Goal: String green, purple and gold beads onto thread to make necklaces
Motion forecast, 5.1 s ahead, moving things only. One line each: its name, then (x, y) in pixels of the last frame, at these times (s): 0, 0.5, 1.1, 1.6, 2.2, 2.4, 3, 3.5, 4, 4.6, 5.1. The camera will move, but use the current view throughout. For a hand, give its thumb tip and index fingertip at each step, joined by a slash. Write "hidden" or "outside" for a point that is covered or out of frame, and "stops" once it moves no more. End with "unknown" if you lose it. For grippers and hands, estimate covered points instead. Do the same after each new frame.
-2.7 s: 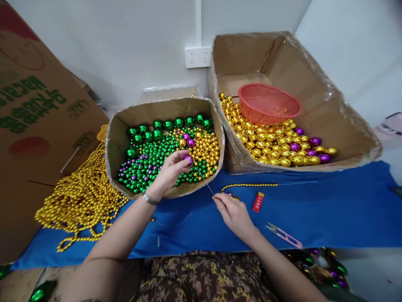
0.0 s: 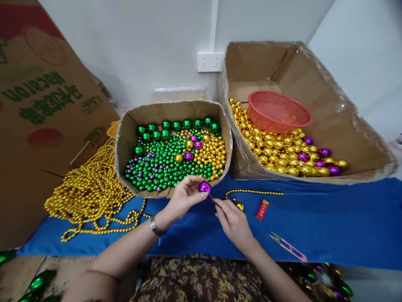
long beading needle with thread: (212, 199) (210, 193) (202, 189) (201, 185) (201, 185) (201, 185) (202, 187) (207, 195) (208, 194) (203, 195) (203, 194)
large purple bead: (204, 188) (212, 197) (209, 197) (211, 196) (210, 196) (210, 195) (211, 198) (211, 198) (214, 201) stops
small green bead: hidden hidden (189, 173) (204, 188) (204, 188) (203, 188) (206, 191) (205, 192) (207, 193) (204, 195) (205, 195)
large gold bead: (179, 158) (179, 158) (179, 158) (179, 158) (184, 166) (185, 168) (196, 180) (198, 183) (201, 185) (195, 186) (197, 187)
left hand: (209, 196)/(205, 182) (177, 175)/(178, 174) (187, 171)/(191, 169) (193, 170)/(194, 163) (181, 163)/(187, 157) (182, 164)/(188, 158) (197, 183)/(198, 170) (200, 189)/(200, 178) (169, 167)/(170, 168) (181, 167)/(183, 165) (186, 174)/(188, 170)

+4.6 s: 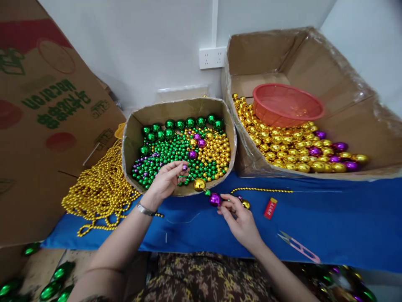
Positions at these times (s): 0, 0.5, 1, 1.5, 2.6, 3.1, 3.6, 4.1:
long beading needle with thread: (207, 193) (207, 192) (205, 204) (211, 198) outside (377, 151) (308, 183) (262, 180)
large purple bead: (215, 200) (216, 200) (213, 214) hidden (207, 191) stops
small green bead: (208, 193) (209, 193) (210, 212) hidden hidden hidden hidden hidden
large gold bead: (199, 185) (200, 185) (206, 207) (213, 212) hidden hidden (208, 200) (208, 200)
small purple bead: (185, 168) (189, 174) (203, 204) hidden hidden hidden (216, 201) (216, 201)
partly strung necklace with gold chain: (238, 190) (238, 190) (238, 190) (238, 190) (238, 190) (244, 197) (240, 196) (240, 196)
left hand: (184, 165)/(186, 164) (189, 172)/(191, 168) (200, 198)/(200, 199) (206, 196)/(207, 197) (208, 212)/(216, 210) (236, 206)/(240, 200) (213, 138)/(210, 133) (209, 167)/(209, 157)
right hand: (223, 207)/(220, 196) (225, 207)/(221, 197) (223, 220)/(215, 207) (214, 207)/(207, 203) (390, 186)/(376, 181) (331, 192)/(317, 181) (300, 207)/(287, 199) (267, 205)/(257, 200)

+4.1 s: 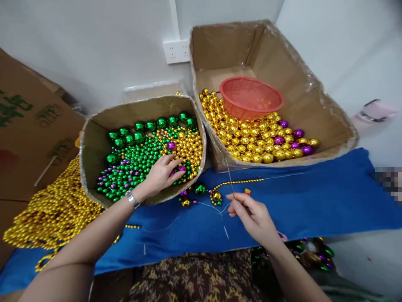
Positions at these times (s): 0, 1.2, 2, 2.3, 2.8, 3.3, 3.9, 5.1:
long beading needle with thread: (230, 179) (203, 185) (197, 200) (198, 203) (197, 204) (188, 191) (189, 191) (187, 184)
extra-large green bead: hidden (170, 172) (172, 190) (179, 197) (179, 197) (199, 199) (200, 199) (197, 193)
large purple bead: (182, 170) (178, 184) stops
left hand: (182, 171)/(182, 160) (168, 170)/(173, 156) (176, 198)/(178, 176) (186, 206)/(185, 180) (184, 206)/(182, 184) (167, 179)/(168, 170) (159, 171)/(161, 169) (172, 168)/(175, 166)
right hand: (234, 203)/(227, 198) (214, 202)/(207, 196) (216, 211)/(208, 205) (211, 210)/(203, 207) (209, 211)/(202, 209) (212, 209)/(206, 208) (212, 209)/(207, 208) (209, 207)/(204, 203)

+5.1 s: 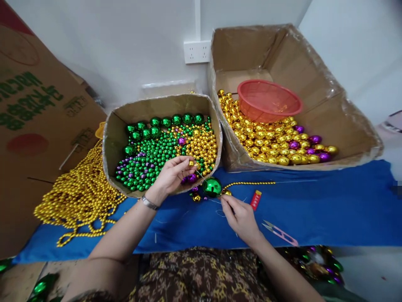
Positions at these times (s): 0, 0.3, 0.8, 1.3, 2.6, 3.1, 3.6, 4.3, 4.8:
long beading needle with thread: (202, 178) (203, 178) (202, 182) (210, 203) (206, 182) (204, 186) (206, 190) (203, 182) (203, 183)
extra-large green bead: (212, 187) (212, 189) (211, 191) (207, 210) (218, 211) stops
small gold bead: (192, 163) (193, 166) (195, 175) (209, 208) (213, 216) stops
large purple bead: (182, 142) (182, 142) (182, 142) (182, 142) (187, 153) (186, 170) (191, 176) (213, 193) (212, 194)
left hand: (191, 161)/(192, 159) (191, 163)/(192, 162) (196, 173)/(193, 167) (204, 203)/(207, 203) (190, 152)/(192, 144) (188, 168)/(189, 162) (196, 179)/(196, 168) (184, 156)/(185, 154) (180, 159)/(183, 160)
right hand: (223, 201)/(218, 198) (224, 202)/(218, 198) (224, 204)/(218, 200) (220, 216)/(216, 215) (220, 203)/(213, 202) stops

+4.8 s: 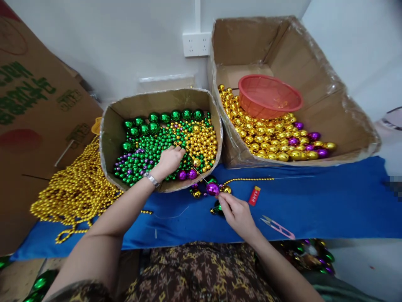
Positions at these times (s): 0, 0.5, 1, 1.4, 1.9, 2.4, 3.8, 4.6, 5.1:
long beading needle with thread: (203, 179) (202, 176) (202, 178) (202, 178) (203, 180) (206, 177) (204, 179) (216, 185) (213, 186)
large purple bead: (213, 190) (213, 188) (212, 190) (212, 189) (211, 189) (216, 188) (215, 190) (222, 192) (219, 193)
small green bead: hidden (191, 161) (190, 164) (190, 164) (196, 170) (209, 180) (207, 182) (215, 183) (212, 185)
large gold bead: (197, 164) (197, 164) (197, 164) (197, 164) (197, 163) (198, 162) (191, 164) (208, 175) (203, 179)
left hand: (179, 156)/(183, 156) (191, 160)/(193, 157) (189, 160)/(191, 159) (189, 159)/(193, 161) (190, 162)/(198, 160) (198, 161)/(200, 155) (196, 165)/(194, 157) (210, 176)/(210, 166) (206, 184)/(204, 171)
right hand: (221, 198)/(215, 197) (221, 197)/(215, 196) (220, 199)/(215, 198) (220, 199)/(215, 198) (220, 199)/(215, 197) (223, 197)/(217, 196) (222, 198)/(218, 196) (230, 200)/(223, 198) (226, 202)/(221, 198)

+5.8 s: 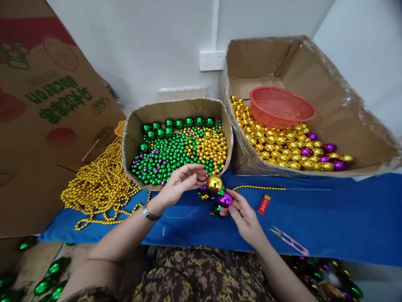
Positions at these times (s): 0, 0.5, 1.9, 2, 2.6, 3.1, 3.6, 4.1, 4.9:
long beading needle with thread: (217, 187) (213, 194) (317, 221) (392, 235) outside outside outside outside hidden
large purple bead: (225, 200) (220, 211) hidden hidden hidden (202, 225) (195, 208) (192, 212) hidden
small green bead: (221, 192) (228, 210) (237, 265) (234, 250) (204, 241) (204, 241) (204, 241) (204, 241) hidden
large gold bead: (215, 184) (235, 209) (249, 284) (245, 263) (214, 252) (214, 252) (214, 252) (214, 252) hidden
partly strung necklace with gold chain: (237, 188) (237, 188) (237, 188) (237, 188) (232, 192) (226, 191) (211, 196) (208, 191) (209, 188)
left hand: (197, 176)/(204, 166) (207, 197)/(212, 194) (235, 240)/(235, 220) (226, 228)/(227, 215) (188, 200)/(197, 194) (194, 222)/(203, 216) (189, 208)/(192, 201) (182, 207)/(181, 199) (199, 213)/(200, 207)
right hand: (230, 204)/(225, 190) (227, 215)/(221, 201) (300, 246)/(283, 235) (348, 254)/(325, 240) outside/(372, 235) outside outside/(390, 221) outside outside

